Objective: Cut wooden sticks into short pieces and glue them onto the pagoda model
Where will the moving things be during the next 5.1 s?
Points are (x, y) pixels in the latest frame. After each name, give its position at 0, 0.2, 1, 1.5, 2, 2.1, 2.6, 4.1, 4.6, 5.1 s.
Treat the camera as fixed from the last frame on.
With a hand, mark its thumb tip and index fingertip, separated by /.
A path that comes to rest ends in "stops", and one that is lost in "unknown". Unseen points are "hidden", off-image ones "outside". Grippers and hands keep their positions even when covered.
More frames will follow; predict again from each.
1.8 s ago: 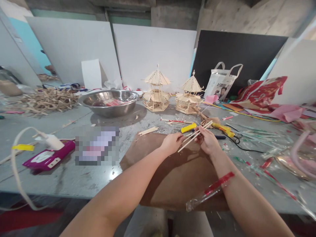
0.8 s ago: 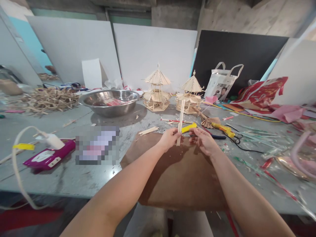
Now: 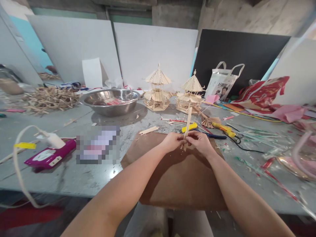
blue-handled cutter: (213, 136) (213, 136) (213, 136) (213, 136) (213, 136) (213, 136) (213, 136) (207, 123) (204, 125) (206, 127)
wooden stick: (188, 124) (189, 124) (191, 124) (191, 124) (181, 124) (179, 123) (179, 126) (179, 120) (183, 120) (186, 118)
wooden stick: (189, 124) (190, 124) (190, 129) (190, 128) (193, 125) (188, 123) (186, 124) (174, 122) stops
left hand: (186, 142)/(186, 145) (187, 142)/(188, 145) (186, 142)/(188, 145) (186, 142)/(188, 146) (182, 137)/(181, 142) (181, 135)/(180, 140) (181, 135)/(179, 141) (182, 133)/(182, 134) (183, 135)/(182, 138) (177, 133)/(177, 136)
right hand: (185, 138)/(185, 137) (186, 139)/(186, 137) (187, 136)/(186, 136) (186, 137)/(185, 137) (189, 135)/(189, 138) (187, 139)/(187, 142) (188, 138)/(188, 140) (202, 129)/(204, 129) (198, 133)/(199, 131) (199, 133)/(198, 129)

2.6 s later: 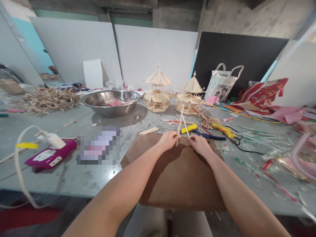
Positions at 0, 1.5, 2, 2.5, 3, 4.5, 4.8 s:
blue-handled cutter: (210, 136) (207, 124) (203, 126) (206, 128) (191, 132) stops
wooden stick: (179, 127) (178, 121) (183, 121) (185, 119) (191, 121) (193, 123) (190, 125)
wooden stick: (186, 125) (174, 124) stops
left hand: (180, 136)/(179, 142) (182, 134)/(182, 135) (183, 136)/(182, 139) (177, 134)/(177, 137) (172, 134)/(174, 131) (174, 136)/(176, 135) (173, 138)/(174, 139)
right hand: (188, 139)/(187, 141) (201, 130)/(204, 130) (197, 134)/(199, 132) (199, 134)/(197, 129) (193, 141)/(194, 131) (193, 142)/(194, 138) (187, 139)/(193, 143)

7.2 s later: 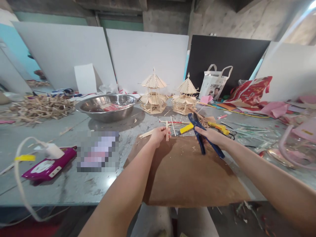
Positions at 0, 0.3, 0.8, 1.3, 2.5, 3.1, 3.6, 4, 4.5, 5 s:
blue-handled cutter: (200, 132) (194, 131) (195, 136) (197, 136) (199, 135) stops
wooden stick: (167, 130) (168, 131) (171, 133) (157, 127) (153, 137) hidden hidden hidden hidden hidden
short wooden stick piece: (168, 132) (169, 133) (170, 136) hidden (172, 134) (166, 126) (165, 126) (165, 128) (174, 137) (175, 138)
short wooden stick offcut: hidden hidden hidden hidden hidden hidden hidden (171, 114) (176, 134) (177, 134)
left hand: (170, 129)/(170, 132) (172, 131)/(171, 130) (174, 135)/(174, 137) (153, 130)/(154, 132) (168, 137)/(168, 138) (166, 129)/(169, 132) (165, 128)/(168, 134) (167, 129)/(169, 135) (177, 136)/(176, 142) (178, 137)/(177, 142)
right hand: (194, 129)/(195, 136) (190, 135)/(200, 128) (191, 139)/(200, 133) (193, 139)/(202, 134) (182, 125)/(184, 125) (167, 116)/(166, 117) (163, 115)/(163, 115) (171, 111)/(170, 112) (177, 133)/(175, 133) (177, 134)/(175, 134)

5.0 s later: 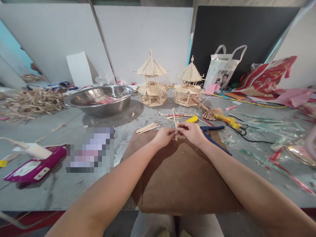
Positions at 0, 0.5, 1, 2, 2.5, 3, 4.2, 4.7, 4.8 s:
short wooden stick piece: (176, 134) (177, 134) (176, 134) (171, 126) (171, 133) (171, 133) (174, 133) stops
left hand: (179, 132)/(177, 138) (179, 134)/(177, 140) (178, 134)/(177, 140) (170, 131)/(168, 136) (175, 132)/(173, 136) (176, 131)/(174, 136) (177, 134)/(175, 139) stops
right hand: (178, 129)/(176, 129) (178, 130)/(176, 130) (178, 130)/(176, 130) (173, 137)/(174, 133) (177, 133)/(178, 134) (179, 131)/(180, 133) (175, 130)/(174, 130) stops

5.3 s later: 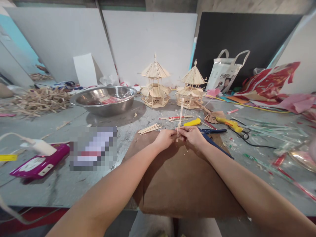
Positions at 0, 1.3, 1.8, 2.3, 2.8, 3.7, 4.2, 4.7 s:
blue-handled cutter: (208, 136) (208, 136) (208, 136) (208, 136) (208, 138) (194, 120) (190, 128) (189, 128)
left hand: (180, 135)/(179, 141) (181, 137)/(179, 143) (182, 137)/(181, 142) (182, 137)/(180, 144) (182, 137)/(178, 144) (166, 128)/(166, 132) (167, 128)/(166, 129) (167, 129)/(168, 129)
right hand: (177, 130)/(175, 133) (179, 134)/(178, 135) (179, 134)/(180, 138) (207, 147)/(206, 126) (213, 150)/(208, 126) (199, 131)/(200, 119) (192, 138)/(193, 126) (191, 139)/(191, 127)

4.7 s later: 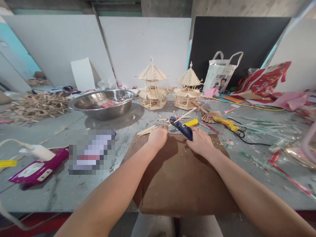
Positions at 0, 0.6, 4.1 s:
blue-handled cutter: (184, 129) (184, 129) (198, 153)
wooden stick: (182, 117) (182, 116) (157, 141)
left hand: (166, 131)/(166, 130) (167, 131)/(166, 131) (194, 151)/(198, 144)
right hand: (189, 139)/(189, 128) (188, 139)/(189, 131) (209, 127)/(210, 140)

